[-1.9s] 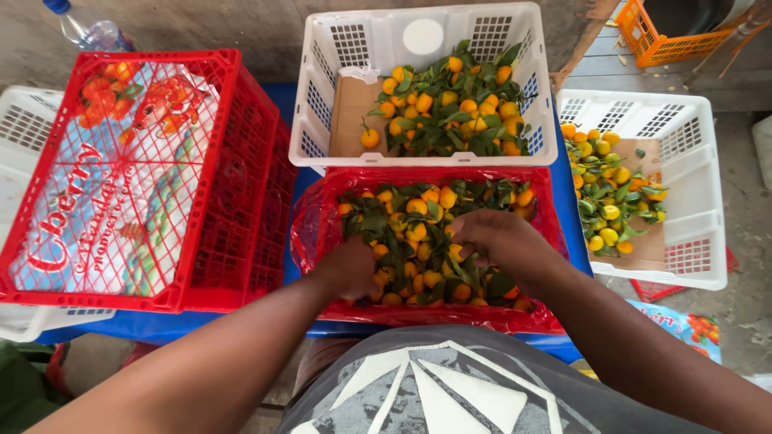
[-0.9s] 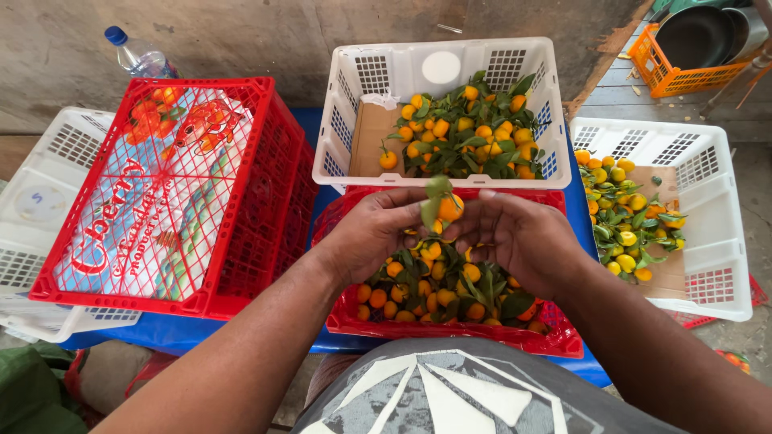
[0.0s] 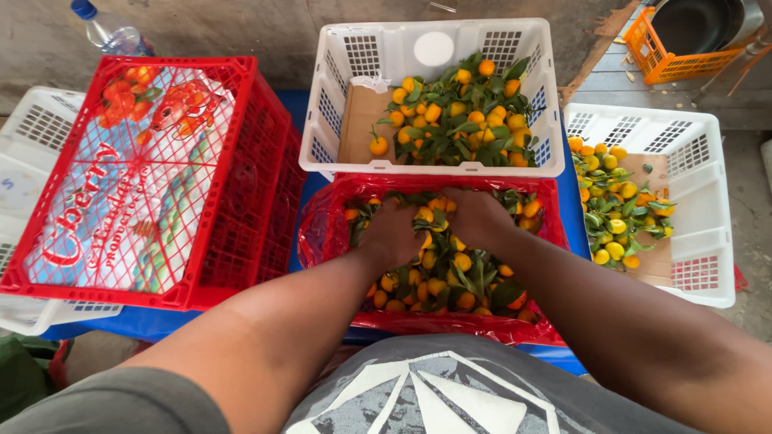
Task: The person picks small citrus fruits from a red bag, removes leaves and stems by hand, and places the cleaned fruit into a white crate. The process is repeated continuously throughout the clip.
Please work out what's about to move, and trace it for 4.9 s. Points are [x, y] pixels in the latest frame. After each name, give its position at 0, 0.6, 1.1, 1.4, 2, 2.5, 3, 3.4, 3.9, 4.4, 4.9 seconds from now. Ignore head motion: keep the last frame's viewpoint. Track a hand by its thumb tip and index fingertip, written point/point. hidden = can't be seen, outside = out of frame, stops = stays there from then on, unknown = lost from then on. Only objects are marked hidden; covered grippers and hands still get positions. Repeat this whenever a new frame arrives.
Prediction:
small orange mandarin: hidden [438, 194] [446, 180] [450, 200] [726, 105] [664, 267] stops
yellow-green mandarin with leaf: hidden hidden hidden hidden hidden [453, 209] [469, 178] [471, 167] [468, 173] [467, 164] [459, 164]
left hand: [424, 236]/[415, 215] [432, 205]/[423, 188] [418, 174]/[441, 179] [424, 187]/[449, 196] [407, 219]/[410, 235] [410, 238]/[411, 247] [450, 188]/[455, 163] [443, 175]/[458, 142] [454, 195]/[464, 151] [451, 168]/[459, 149] [436, 165]/[454, 154]
right hand: [445, 214]/[443, 189] [453, 196]/[456, 191] [478, 189]/[469, 171] [450, 204]/[451, 187] [671, 134]/[660, 121] [451, 225]/[453, 199] [485, 196]/[465, 162] [505, 162]/[468, 163] [502, 159]/[474, 172] [489, 168]/[465, 164] [486, 166]/[463, 157]

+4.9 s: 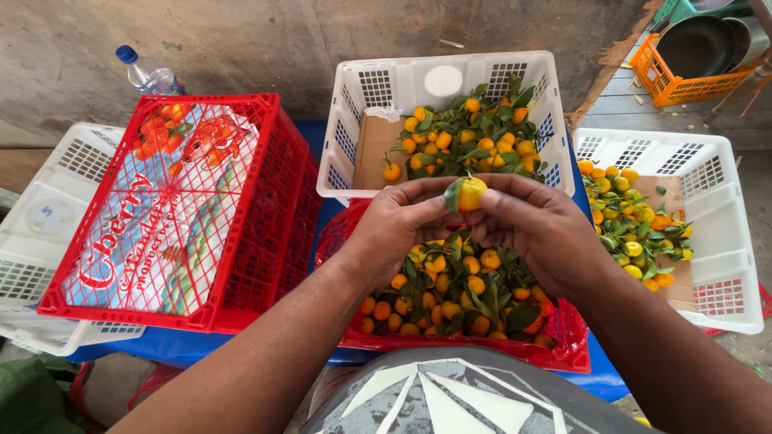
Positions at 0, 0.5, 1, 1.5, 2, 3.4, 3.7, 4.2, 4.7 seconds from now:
yellow-green mandarin with leaf: [469, 193] [496, 132] hidden hidden hidden hidden hidden hidden hidden
pair of yellow mandarins on a stem: hidden hidden hidden [492, 229] [495, 193] [486, 192] [486, 193] [501, 174] [514, 132]
left hand: [448, 196]/[464, 184] [419, 255]/[424, 257] [431, 266]/[435, 266] [487, 237]/[485, 213] [452, 200]/[473, 177] [453, 194]/[467, 181] [453, 198]/[463, 180] [440, 207]/[434, 168] [399, 252]/[402, 245]
right hand: [494, 196]/[473, 187] [534, 173]/[532, 180] [534, 242]/[549, 227] [517, 240]/[502, 219] [506, 222]/[523, 175] [540, 188]/[510, 169] [531, 199]/[505, 169] [524, 177]/[507, 174] [492, 252]/[482, 250]

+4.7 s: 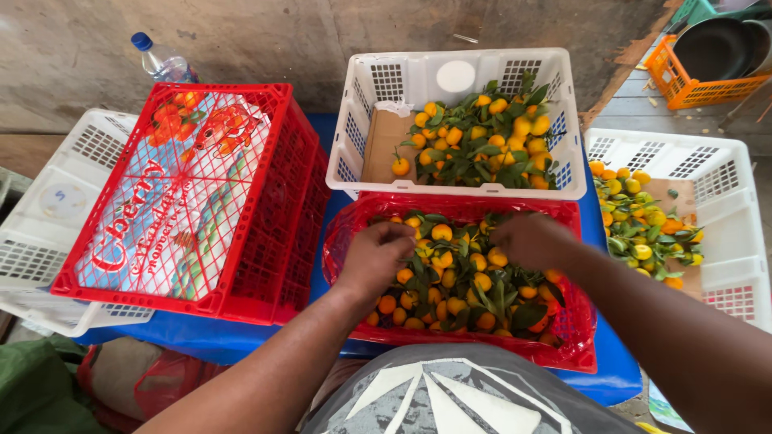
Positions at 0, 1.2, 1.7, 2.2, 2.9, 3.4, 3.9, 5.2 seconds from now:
yellow-orange mandarin: hidden [509, 191] [502, 196] [502, 101] stops
yellow mandarin with stem: hidden hidden hidden hidden [497, 232] [481, 220] [483, 239] hidden
left hand: [412, 241]/[414, 235] [491, 190]/[504, 197] [442, 178]/[461, 223] [431, 245]/[429, 264] [469, 249]/[464, 227] [486, 237]/[482, 204] [479, 255]/[485, 217] [378, 253]/[376, 236]
right hand: [504, 246]/[494, 244] [505, 223]/[506, 170] [516, 184]/[499, 203] [493, 276]/[496, 269] [511, 242]/[496, 220] [516, 209]/[485, 207] [509, 224]/[489, 223] [463, 258]/[459, 262]

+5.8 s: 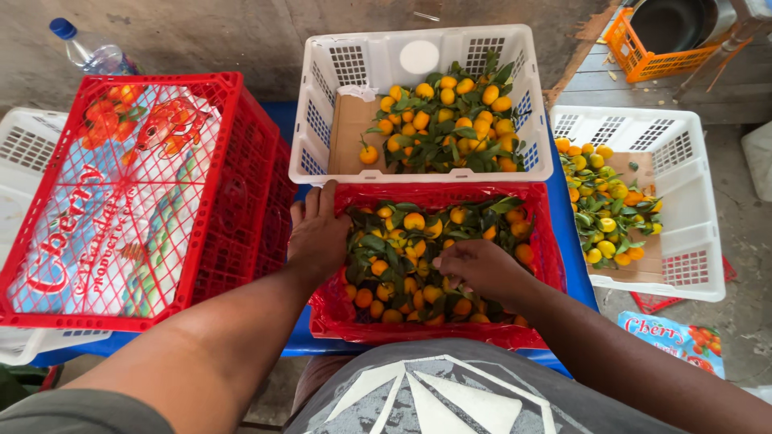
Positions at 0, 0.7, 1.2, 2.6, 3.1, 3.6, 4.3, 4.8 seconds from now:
leafy orange mandarin: hidden [399, 207] [430, 189] hidden hidden hidden hidden hidden
yellow-orange mandarin with long leaves: hidden hidden hidden [540, 148] [525, 216] hidden hidden hidden
left hand: [343, 231]/[343, 226] [360, 212]/[376, 203] [416, 203]/[427, 175] [376, 282]/[372, 256] [374, 280]/[376, 259] [389, 256]/[383, 252] [439, 230]/[448, 188] [433, 193]/[444, 214]
right hand: [437, 264]/[439, 271] [402, 224]/[395, 198] [431, 216]/[422, 167] [586, 142]/[544, 160] [533, 185]/[504, 183] [442, 251]/[440, 244] [691, 160]/[625, 149] [452, 233]/[443, 195]

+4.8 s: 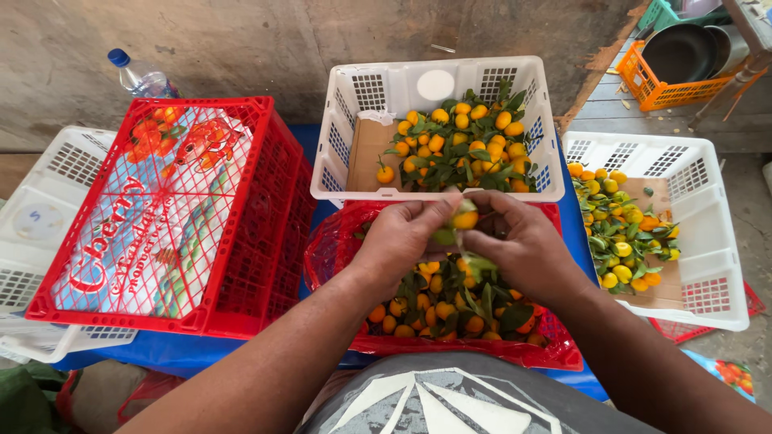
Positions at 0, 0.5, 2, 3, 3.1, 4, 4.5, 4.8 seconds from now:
round yellow mandarin with leaf: [463, 216] [504, 183] hidden hidden hidden hidden hidden hidden
left hand: [448, 198]/[458, 218] [422, 209]/[431, 220] [409, 264]/[410, 276] [442, 243]/[454, 240] [443, 241]/[456, 254] [386, 306]/[386, 314] [362, 308]/[356, 315] [366, 288]/[373, 261]
right hand: [465, 234]/[457, 202] [528, 175]/[490, 184] [469, 278]/[464, 256] [523, 248]/[484, 224] [525, 245]/[498, 222] [494, 269]/[486, 269] [435, 292]/[418, 269] [407, 267]/[412, 246]

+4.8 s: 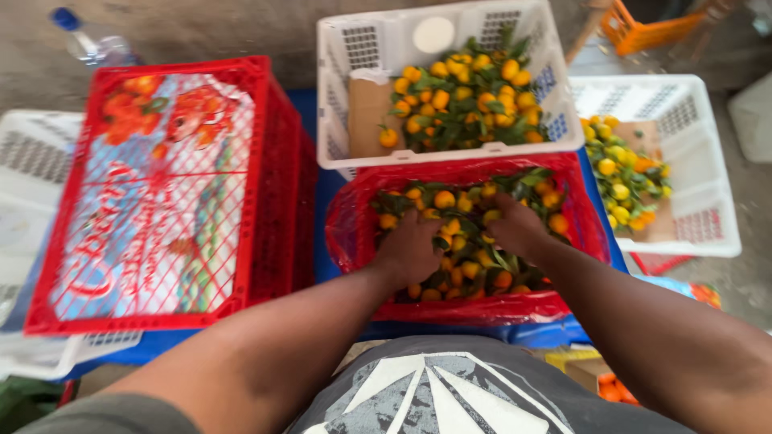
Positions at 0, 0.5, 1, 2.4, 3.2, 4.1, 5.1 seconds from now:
left hand: [439, 254]/[440, 225] [437, 232]/[439, 210] [438, 185]/[449, 182] [556, 248]/[544, 243] [492, 234]/[495, 203] [460, 248]/[457, 223] [491, 205]/[481, 178]
right hand: [480, 227]/[477, 206] [460, 225]/[470, 206] [484, 196]/[467, 181] outside/[738, 147] [607, 181]/[586, 187] [481, 203]/[480, 203] [506, 187]/[498, 182]

